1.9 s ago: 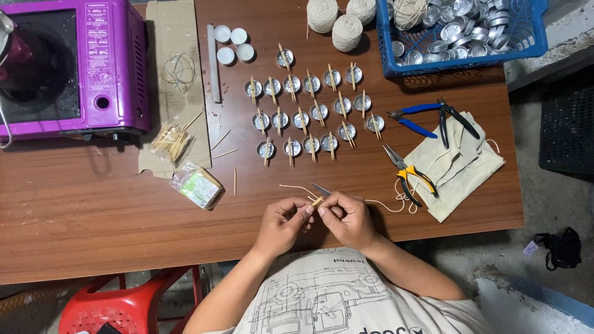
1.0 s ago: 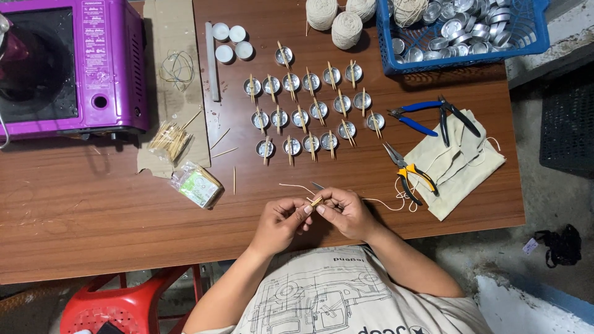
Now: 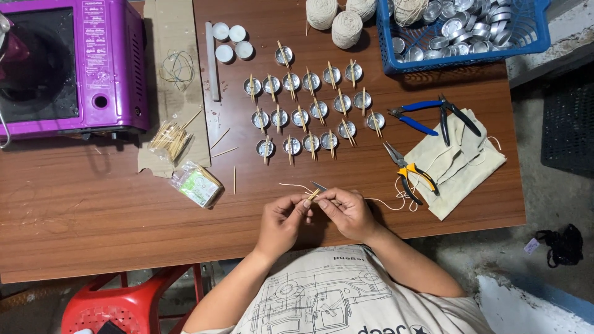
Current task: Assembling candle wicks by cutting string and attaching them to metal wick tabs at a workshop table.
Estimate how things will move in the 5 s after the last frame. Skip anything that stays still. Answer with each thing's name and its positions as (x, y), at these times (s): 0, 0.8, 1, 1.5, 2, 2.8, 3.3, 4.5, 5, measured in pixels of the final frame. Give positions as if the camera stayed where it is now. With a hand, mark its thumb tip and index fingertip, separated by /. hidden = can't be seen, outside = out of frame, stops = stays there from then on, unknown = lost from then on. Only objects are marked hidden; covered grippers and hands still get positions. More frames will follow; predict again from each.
toothpick wick holder with wick: (313, 196) (323, 219) (319, 214) (311, 202) (310, 200) (309, 197) (310, 194) (313, 205) (317, 208)
left hand: (308, 201)/(313, 198) (314, 220)/(312, 227) (310, 214)/(311, 210) (304, 205)/(306, 206) (303, 217)/(303, 217) (304, 200)/(307, 202) (306, 196)/(309, 197) (312, 209)/(314, 207) (313, 210)/(315, 212)
right hand: (318, 198)/(312, 201) (320, 208)/(321, 208) (316, 208)/(321, 206) (315, 207)/(317, 214) (310, 207)/(319, 203) (316, 202)/(314, 202) (314, 207)/(314, 197) (312, 209)/(315, 199) (313, 209)/(314, 205)

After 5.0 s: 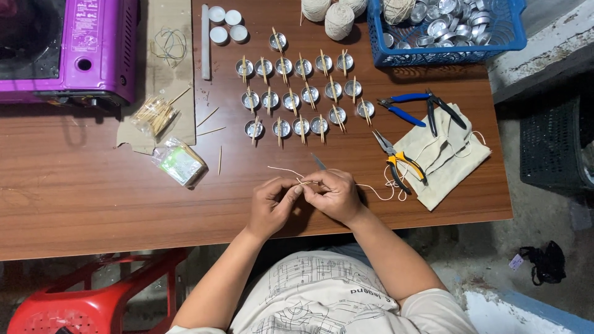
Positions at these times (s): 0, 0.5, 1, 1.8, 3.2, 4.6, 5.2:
black-handled scissors: (320, 164) (320, 164) (320, 164) (320, 164) (320, 164) (320, 164) (336, 188)
left hand: (301, 186)/(303, 188) (293, 177)/(295, 189) (292, 182)/(293, 189) (295, 186)/(299, 188) (305, 190)/(306, 187) stops
right hand: (300, 185)/(302, 180) (297, 186)/(294, 178) (300, 187)/(293, 173) (304, 186)/(301, 183) (307, 185)/(307, 185) (428, 140)/(446, 121) (346, 204)/(347, 183)

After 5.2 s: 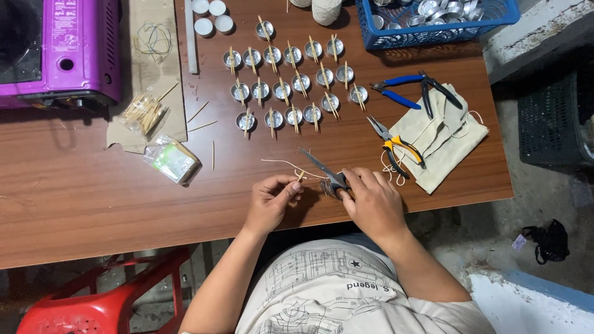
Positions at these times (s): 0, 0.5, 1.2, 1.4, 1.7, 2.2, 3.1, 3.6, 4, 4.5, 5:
toothpick wick holder with wick: (300, 177) (299, 177) (292, 172) (291, 170) (289, 171) (294, 172) (293, 173) (293, 174) (296, 177) (303, 181) (306, 186)
black-handled scissors: (332, 177) (349, 178) (345, 209) (330, 221) (324, 219) (318, 213) (352, 176) (355, 165) (347, 164) stops
small coil of thin dark wire: (327, 189) (327, 189) (323, 183) (324, 182) (323, 182) (324, 183) (340, 190) (340, 190) (340, 190) hidden hidden
right hand: (345, 194)/(344, 172) (357, 197)/(358, 180) (344, 234)/(335, 215) (328, 244)/(319, 231) (323, 236)/(313, 230) (318, 227)/(310, 223) (358, 193)/(351, 178) (364, 180)/(360, 166) (358, 173)/(354, 156) (301, 186)/(300, 175) (306, 185)/(304, 185)

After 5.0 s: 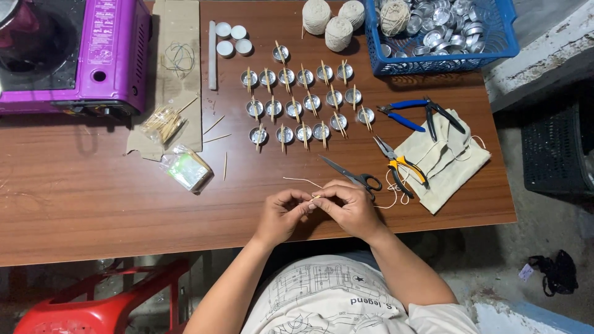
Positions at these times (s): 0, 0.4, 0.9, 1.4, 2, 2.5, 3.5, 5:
toothpick wick holder with wick: (314, 199) (312, 200) (308, 194) (301, 191) (304, 193) (308, 205) (308, 205) (307, 197)
left hand: (314, 205)/(311, 197) (313, 205)/(309, 198) (310, 199)/(305, 192) (304, 195)/(303, 189) (307, 200)/(306, 195) (304, 206)/(307, 202) (303, 207)/(305, 204) (308, 205)/(306, 203)
right hand: (314, 197)/(313, 197) (315, 194)/(311, 197) (320, 192)/(310, 186) (308, 205)/(305, 198) (306, 203)/(306, 206) (312, 198)/(307, 194) (311, 199)/(307, 201) (445, 22)/(445, 27)

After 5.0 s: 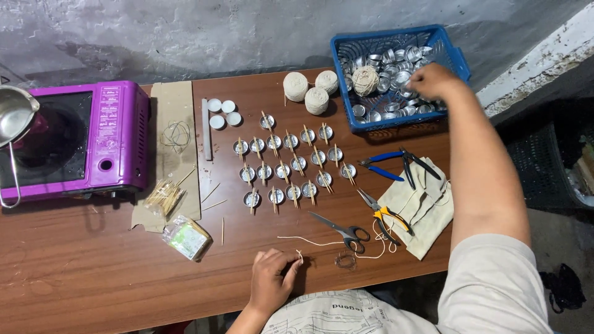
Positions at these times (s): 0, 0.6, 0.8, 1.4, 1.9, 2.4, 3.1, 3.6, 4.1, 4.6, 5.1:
toothpick wick holder with wick: (299, 256) (299, 255) (298, 255) (296, 257) (265, 221) (287, 192) (285, 115) stops
aluminium tealight cup: hidden (415, 71) (404, 62) (285, 114) stops
steel wax melting pot with wire handle: (11, 115) (11, 115) (11, 115) (11, 115) (11, 115) (11, 115) (11, 115) (11, 115) (11, 115) outside outside
left hand: (300, 262)/(299, 260) (299, 260)/(298, 258) (299, 261)/(297, 260) (298, 262)/(296, 260) (279, 226)/(277, 224) (289, 210)/(286, 205) (297, 234)/(294, 235) (296, 234)/(293, 236) (190, 212)/(179, 238) (29, 156)/outside (22, 157)/outside
right hand: (407, 85)/(408, 87) (422, 68)/(418, 67) (414, 59)/(411, 53) (305, 113)/(292, 121) (292, 196)/(286, 190) (295, 182)/(293, 191) (291, 126)/(295, 130) (289, 124)/(296, 134) (290, 292)/(291, 291) (286, 282)/(280, 277) (285, 279)/(277, 276)

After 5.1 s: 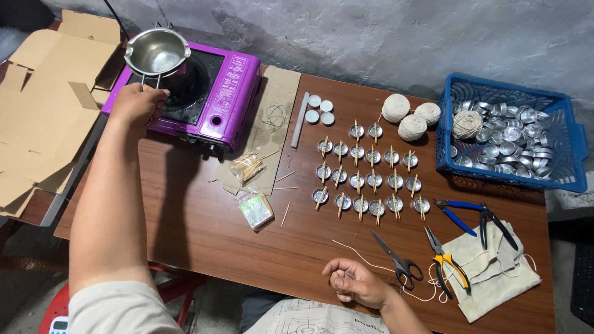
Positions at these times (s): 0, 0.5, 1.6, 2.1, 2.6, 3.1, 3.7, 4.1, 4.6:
steel wax melting pot with wire handle: (158, 53) (150, 45) (309, 130) (380, 175) (403, 192) (405, 191) (412, 189) (428, 158) (441, 114)
left hand: (167, 92)/(146, 99) (160, 87)/(140, 93) (309, 186)/(303, 189) (365, 226)/(362, 225) (389, 254)/(389, 257) (398, 266)/(391, 278) (411, 265)/(398, 280) (400, 274)/(385, 275) (372, 254)/(352, 252)
right hand: (334, 282)/(325, 276) (333, 280)/(324, 275) (346, 212)/(332, 194) (358, 206)/(349, 202) (377, 232)/(369, 227) (378, 230)/(374, 223) (395, 228)/(385, 219) (415, 196)/(408, 188) (429, 150)/(424, 143)

